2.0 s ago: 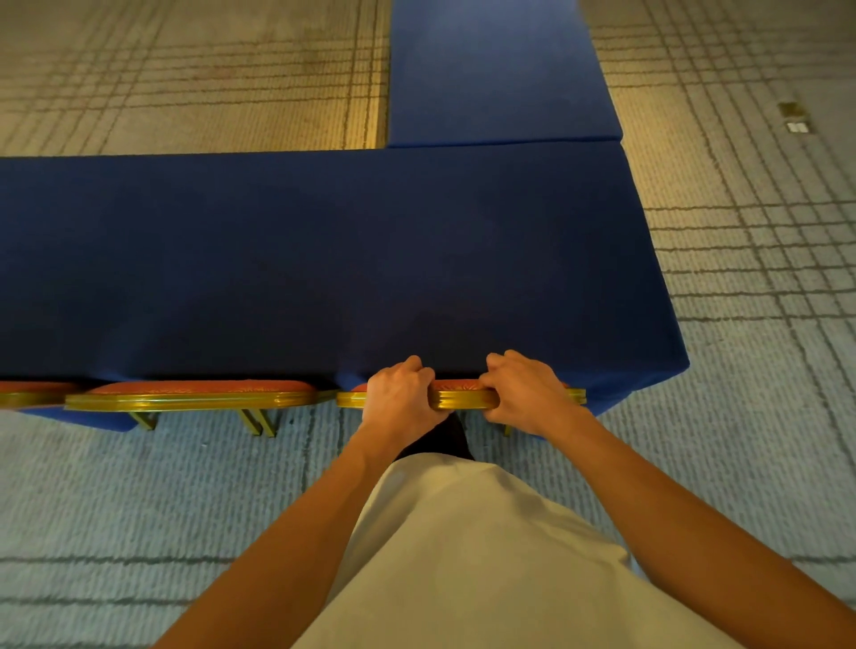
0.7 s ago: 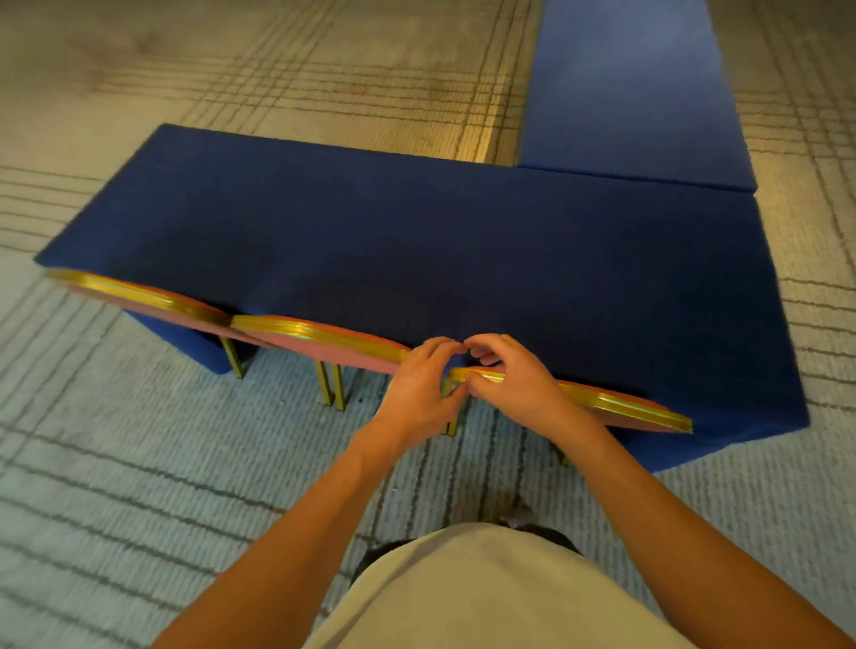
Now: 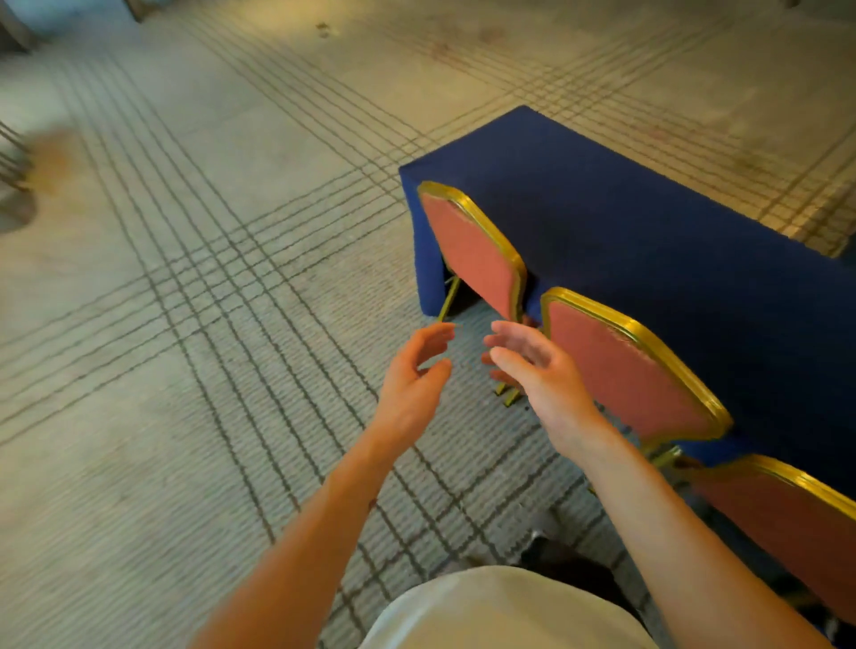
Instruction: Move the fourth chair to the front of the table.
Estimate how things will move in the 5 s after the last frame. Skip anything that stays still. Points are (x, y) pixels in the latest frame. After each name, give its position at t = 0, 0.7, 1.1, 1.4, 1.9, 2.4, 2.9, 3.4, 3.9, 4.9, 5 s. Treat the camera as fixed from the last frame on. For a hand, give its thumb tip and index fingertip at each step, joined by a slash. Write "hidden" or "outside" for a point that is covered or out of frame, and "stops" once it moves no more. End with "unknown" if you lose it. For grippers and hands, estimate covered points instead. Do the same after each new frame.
left hand: (443, 364)/(454, 330) (203, 277)/(208, 268) (40, 278)/(59, 276) outside outside outside outside outside outside outside outside
right hand: (494, 350)/(487, 330) (259, 246)/(246, 249) (110, 245)/(94, 253) outside outside outside outside outside outside outside outside

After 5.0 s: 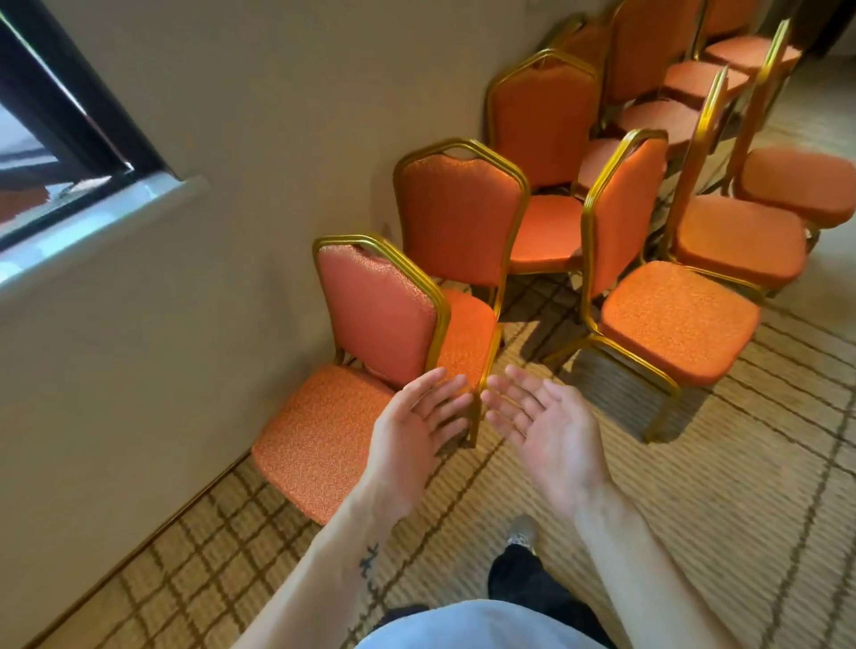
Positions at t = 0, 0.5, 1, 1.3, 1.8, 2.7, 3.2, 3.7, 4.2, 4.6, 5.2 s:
orange banquet chair with gold frame: (361, 375) (361, 375) (361, 375) (361, 375) (361, 375) (318, 401) (282, 424) (268, 440) (221, 481) (211, 514) (229, 499)
left hand: (425, 386)/(446, 374) (427, 276)/(441, 272) (378, 223)/(393, 219) (357, 228)/(370, 226) (365, 236)/(371, 238) (323, 259)/(308, 261) (253, 302)/(229, 308) (154, 347)/(136, 357) (28, 426)/(10, 446) outside (29, 487)/(22, 507)
right hand: (548, 383)/(509, 373) (525, 251)/(495, 254) (442, 196)/(422, 206) (408, 190)/(389, 201) (384, 210)/(372, 223) (311, 220)/(306, 250) (227, 269)/(209, 274) (150, 338)/(117, 345) (22, 413)/outside outside (37, 454)/(54, 432)

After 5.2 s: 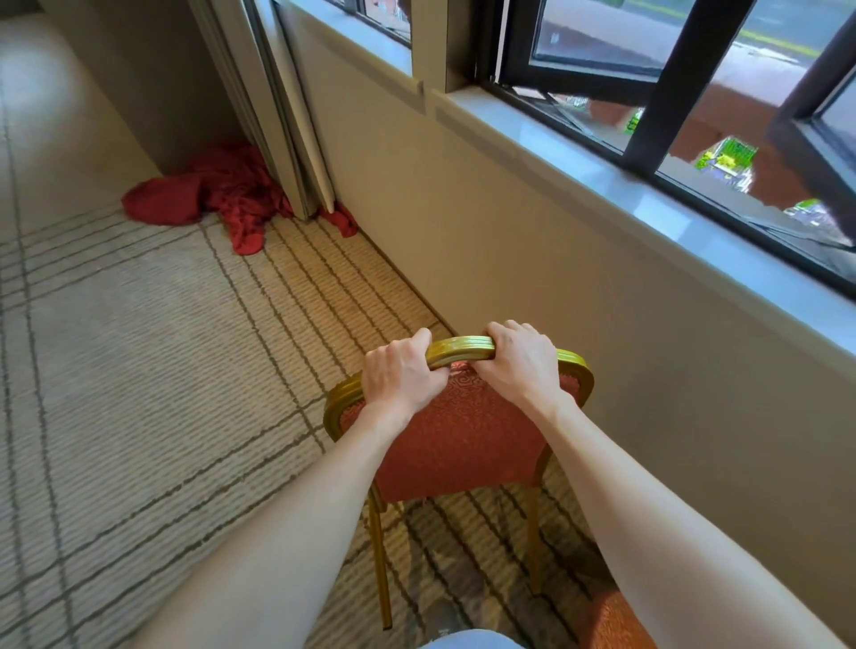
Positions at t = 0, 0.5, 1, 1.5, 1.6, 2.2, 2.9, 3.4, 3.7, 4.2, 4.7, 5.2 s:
orange banquet chair with gold frame: (459, 431) (455, 434) (451, 417) (403, 375) (390, 368) (296, 312) (207, 273) (119, 250) (75, 232) (27, 208) outside outside
left hand: (442, 357)/(425, 360) (429, 359)/(420, 356) (428, 318)/(414, 325) (339, 261)/(324, 276) (314, 254)/(297, 267) (168, 193)/(144, 196) (52, 132)/(32, 139) outside outside outside outside outside
right hand: (472, 350)/(493, 355) (475, 342)/(499, 350) (473, 311)/(491, 309) (376, 247)/(397, 234) (352, 237)/(372, 224) (209, 174)/(228, 166) (95, 126)/(109, 113) outside outside outside outside outside

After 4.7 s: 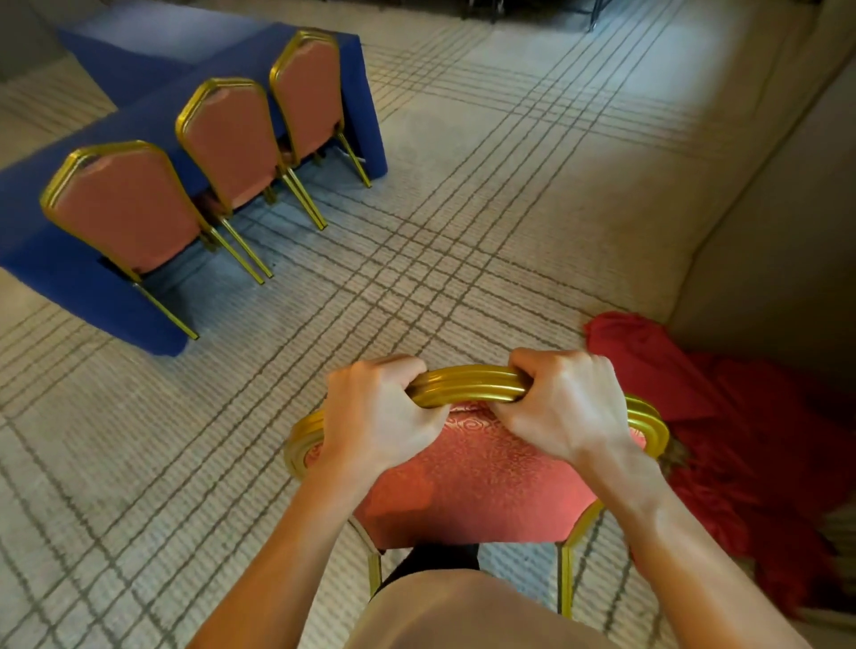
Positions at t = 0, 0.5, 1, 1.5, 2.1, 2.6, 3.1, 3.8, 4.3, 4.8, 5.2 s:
orange banquet chair with gold frame: (475, 468) (468, 234) (509, 141) (528, 57) (503, 9) outside outside outside outside outside outside
left hand: (441, 394)/(404, 403) (449, 197)/(428, 193) (491, 107)/(478, 106) (510, 36)/(499, 36) outside outside outside outside outside outside outside
right hand: (488, 388)/(531, 394) (491, 189)/(512, 196) (522, 105)/(539, 107) (533, 42)/(554, 27) outside outside outside outside outside outside outside

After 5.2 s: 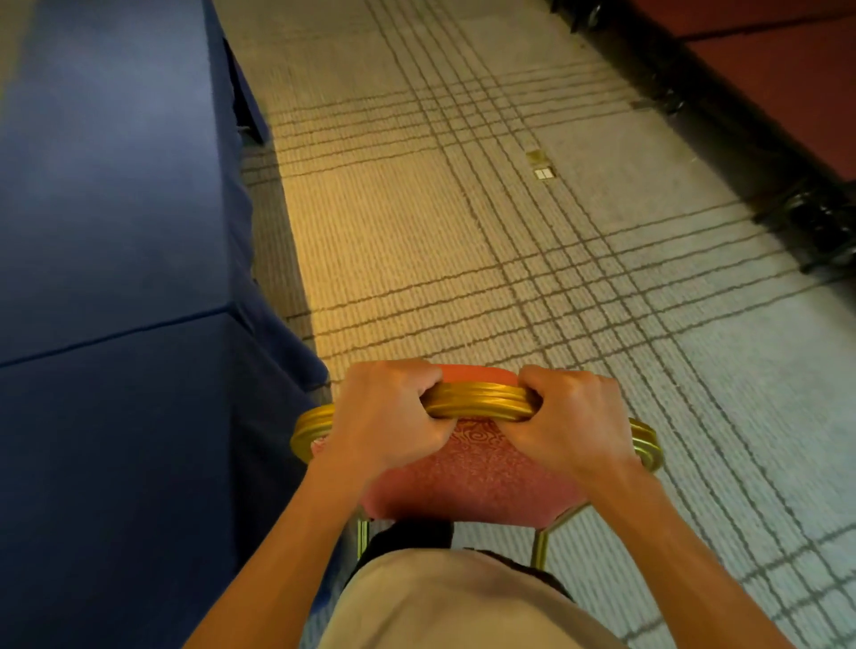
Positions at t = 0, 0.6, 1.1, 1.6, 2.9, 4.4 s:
orange banquet chair with gold frame: (475, 462) (432, 246) (392, 119) (306, 78) (198, 50) (192, 107)
left hand: (448, 406)/(419, 409) (410, 211)/(390, 205) (363, 102)/(348, 107) (276, 73)/(261, 60) (174, 58)/(174, 66) (174, 110)/(171, 121)
right hand: (495, 407)/(527, 409) (446, 215)/(472, 203) (393, 97)/(414, 93) (300, 59)/(314, 48) (188, 54)/(187, 36) (180, 103)/(177, 105)

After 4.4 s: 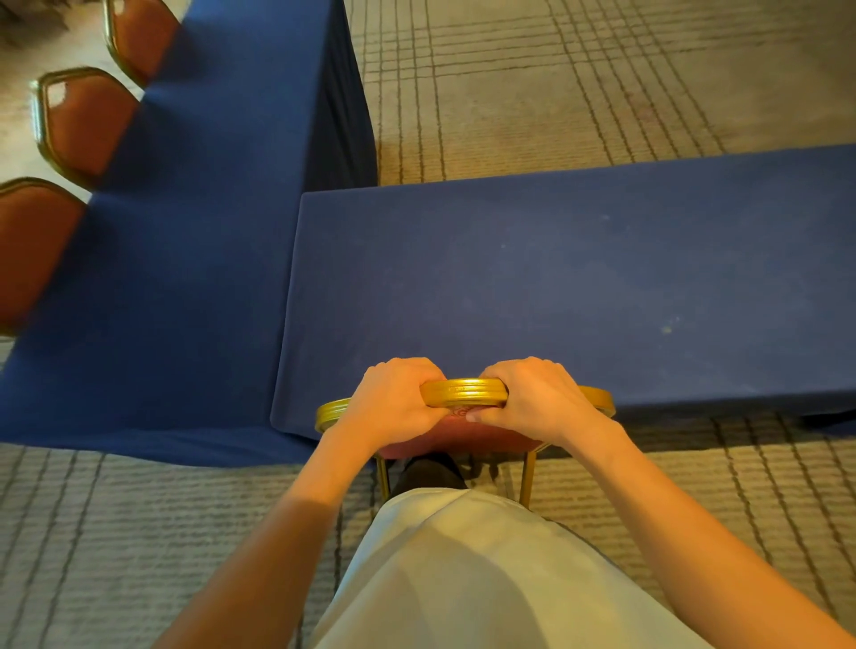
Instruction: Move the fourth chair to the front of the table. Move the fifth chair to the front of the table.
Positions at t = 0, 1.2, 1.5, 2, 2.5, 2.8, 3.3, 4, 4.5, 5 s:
left hand: (452, 398)/(448, 389) (447, 448)/(443, 426) (455, 447)/(449, 423) (457, 446)/(451, 417) (447, 465)/(442, 429) (438, 463)/(430, 425) (279, 541)/(266, 490) outside outside outside
right hand: (462, 409)/(486, 398) (467, 453)/(467, 435) (474, 454)/(472, 440) (478, 454)/(474, 437) (467, 470)/(467, 437) (443, 453)/(446, 407) (294, 532)/(292, 477) outside outside outside

